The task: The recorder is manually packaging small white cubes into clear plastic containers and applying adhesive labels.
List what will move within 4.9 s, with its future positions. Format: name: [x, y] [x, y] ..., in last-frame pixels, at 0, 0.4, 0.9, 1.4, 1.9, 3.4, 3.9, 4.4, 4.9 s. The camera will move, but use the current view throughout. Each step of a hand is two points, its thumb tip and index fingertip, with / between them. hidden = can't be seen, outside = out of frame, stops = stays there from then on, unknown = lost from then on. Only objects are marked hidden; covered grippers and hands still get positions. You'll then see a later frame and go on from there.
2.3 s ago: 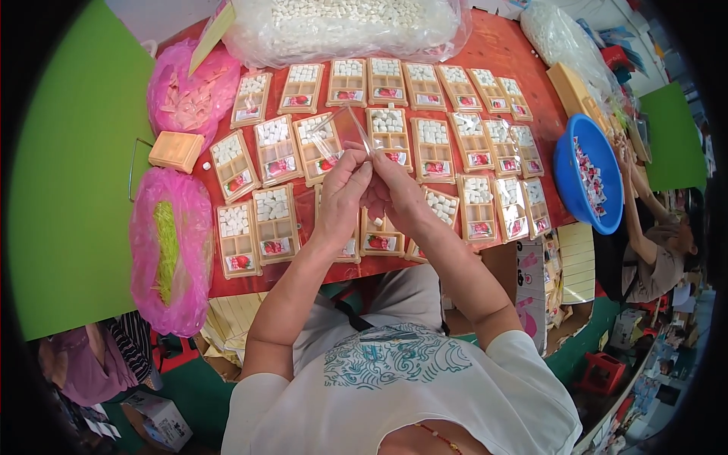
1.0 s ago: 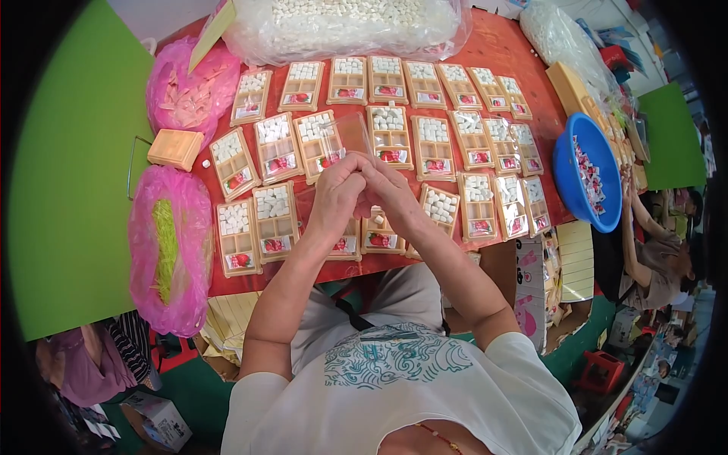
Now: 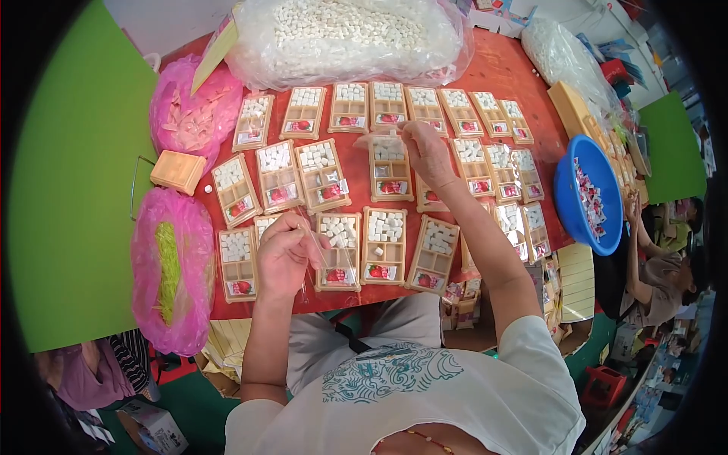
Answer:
clear plastic lid: [382, 143] [388, 162] stops
clear plastic lid: [318, 241] [322, 237] [329, 212] [320, 162] [320, 167] stops
left hand: [294, 226]/[305, 227] [305, 219]/[313, 219] [326, 211]/[336, 211] [309, 196]/[305, 173] [337, 216]/[333, 191] [235, 276]/[221, 252] [264, 286]/[238, 262] [265, 280]/[238, 255] [270, 282]/[243, 256]
right hand: [406, 134]/[407, 132] [409, 159]/[400, 150] [362, 167]/[351, 142] [331, 133]/[328, 122] [332, 138]/[327, 126] [276, 210]/[257, 192] [262, 268]/[243, 248] [284, 297]/[273, 253] [285, 262]/[281, 223]

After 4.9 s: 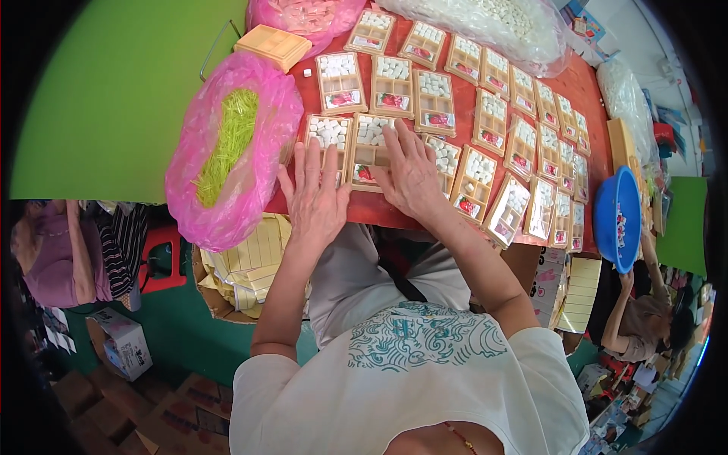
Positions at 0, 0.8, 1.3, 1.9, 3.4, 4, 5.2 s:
clear plastic lid: [371, 151] [373, 152] [374, 149] [429, 135] [413, 169] [417, 167] [372, 158]
left hand: [348, 187]/[331, 149] [372, 212]/[375, 174] [373, 210]/[377, 174] [390, 192]/[388, 154] [416, 175]/[424, 181] [421, 176]/[431, 183] [383, 209]/[383, 192]
right hand: [376, 169]/[388, 129] [384, 138]/[387, 126] [373, 133]/[375, 126] [460, 117]/[449, 107] [428, 194]/[405, 166] [440, 184]/[402, 173] [378, 161]/[387, 129]

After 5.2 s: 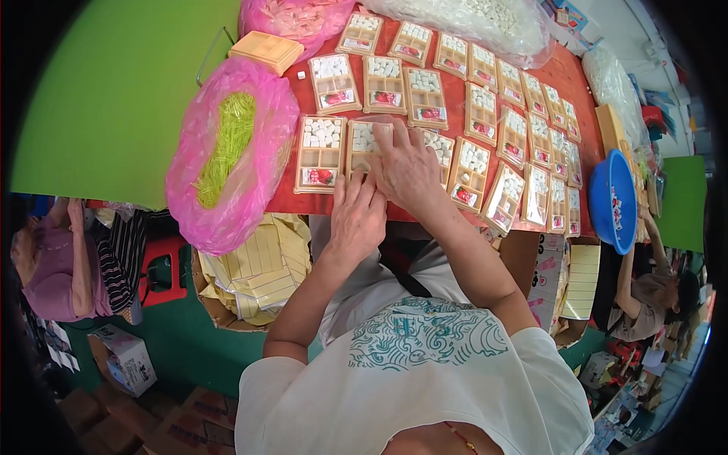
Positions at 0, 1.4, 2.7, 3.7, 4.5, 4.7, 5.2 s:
clear plastic lid: [435, 160] [435, 160] [435, 166] [438, 180] [442, 173] [432, 165] [430, 164]
left hand: [382, 204]/[381, 187] [391, 177]/[390, 147] [422, 198]/[423, 162] [407, 165]/[417, 168] [403, 172]/[407, 162] [429, 201]/[433, 175] [426, 206]/[430, 179]
right hand: [374, 157]/[382, 125] [430, 171]/[437, 155] [446, 151]/[455, 138] [441, 152]/[433, 136] [455, 145]/[451, 130] [442, 146]/[443, 130] [440, 169]/[445, 146]

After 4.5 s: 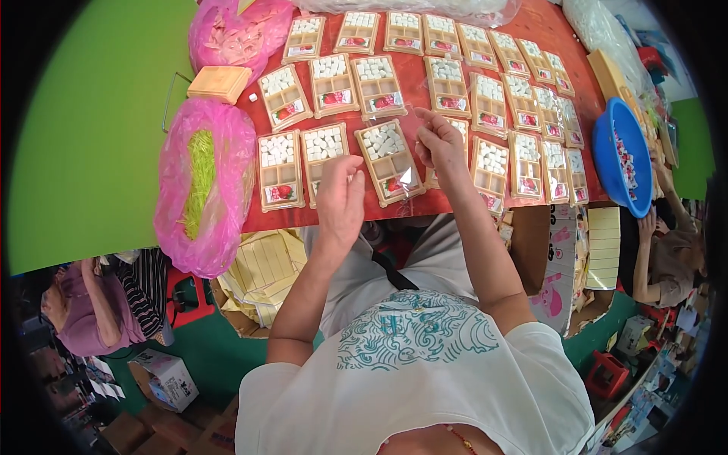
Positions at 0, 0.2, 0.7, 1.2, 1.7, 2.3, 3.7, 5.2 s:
clear plastic lid: [398, 165] [390, 158] [389, 157] [383, 154] [372, 152] hidden [368, 156] [368, 156]
beige tray of white cubes: [389, 162] [390, 159] [389, 160] [385, 156] [375, 155] [382, 157] [369, 156] [369, 156]
left hand: [359, 172]/[361, 161] [398, 194]/[395, 167] [399, 199]/[397, 171] [390, 198]/[393, 177] [395, 158]/[391, 133] [409, 153]/[404, 130] [435, 138]/[445, 127] [443, 141]/[438, 138]
right hand: [418, 129]/[413, 113] [407, 132]/[406, 115] [409, 157]/[408, 132] [406, 173]/[402, 149] [405, 182]/[400, 157] [455, 144]/[457, 130] [464, 149]/[457, 131] [467, 168]/[466, 157]

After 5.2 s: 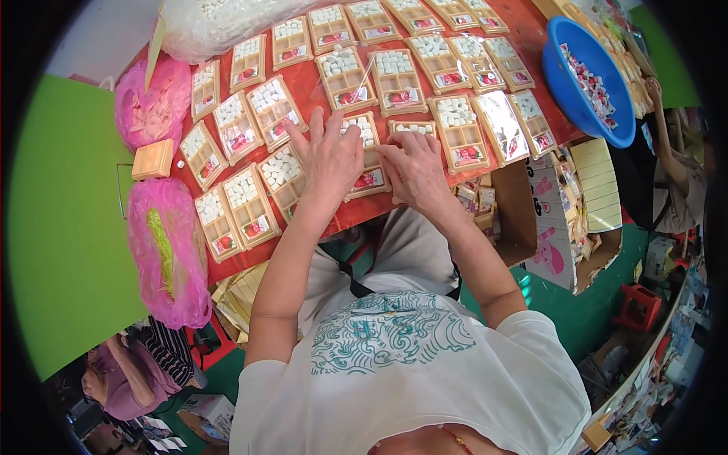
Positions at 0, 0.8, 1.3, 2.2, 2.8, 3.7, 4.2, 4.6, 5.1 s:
left hand: [358, 140]/[353, 138] [377, 167]/[362, 127] [399, 158]/[387, 111] [459, 132]/[457, 102] [474, 147]/[475, 111] [461, 138]/[462, 105] [464, 117]/[466, 85] [458, 103]/[453, 70] [464, 101]/[456, 73]
right hand: [391, 160]/[385, 149] [409, 184]/[409, 155] [443, 153]/[457, 123] [445, 163]/[457, 133] [487, 139]/[497, 117] [478, 121]/[489, 101] [465, 107]/[472, 95] [446, 115]/[463, 92] [440, 113]/[461, 89]

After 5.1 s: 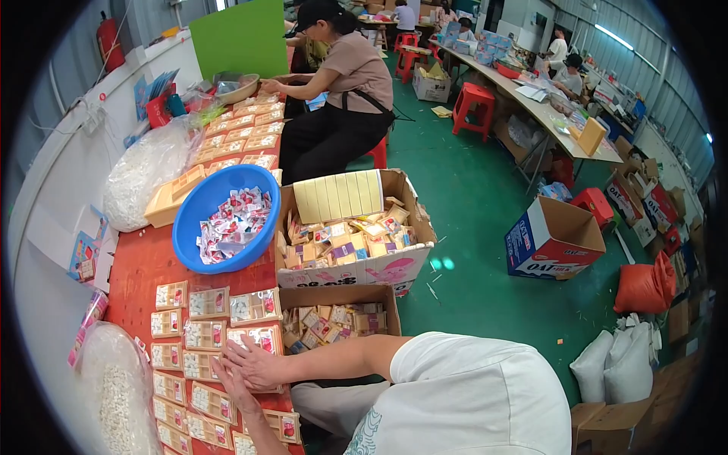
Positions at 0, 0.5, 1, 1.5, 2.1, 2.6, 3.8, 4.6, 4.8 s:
clear plastic lid: [207, 430] [207, 430] [207, 430] [207, 430] [207, 430] [206, 423] outside outside outside
left hand: [231, 367]/[213, 356] [238, 375]/[214, 361] [260, 421]/[233, 406] outside outside [229, 444]/[207, 435] outside outside/[238, 452] outside/[238, 451]
right hand: [241, 381]/[225, 358] [244, 383]/[224, 358] [244, 381]/[223, 362] [242, 368]/[223, 348] [223, 393]/[199, 381] [196, 405]/[183, 398] outside/[209, 443] [240, 453]/outside [238, 451]/outside

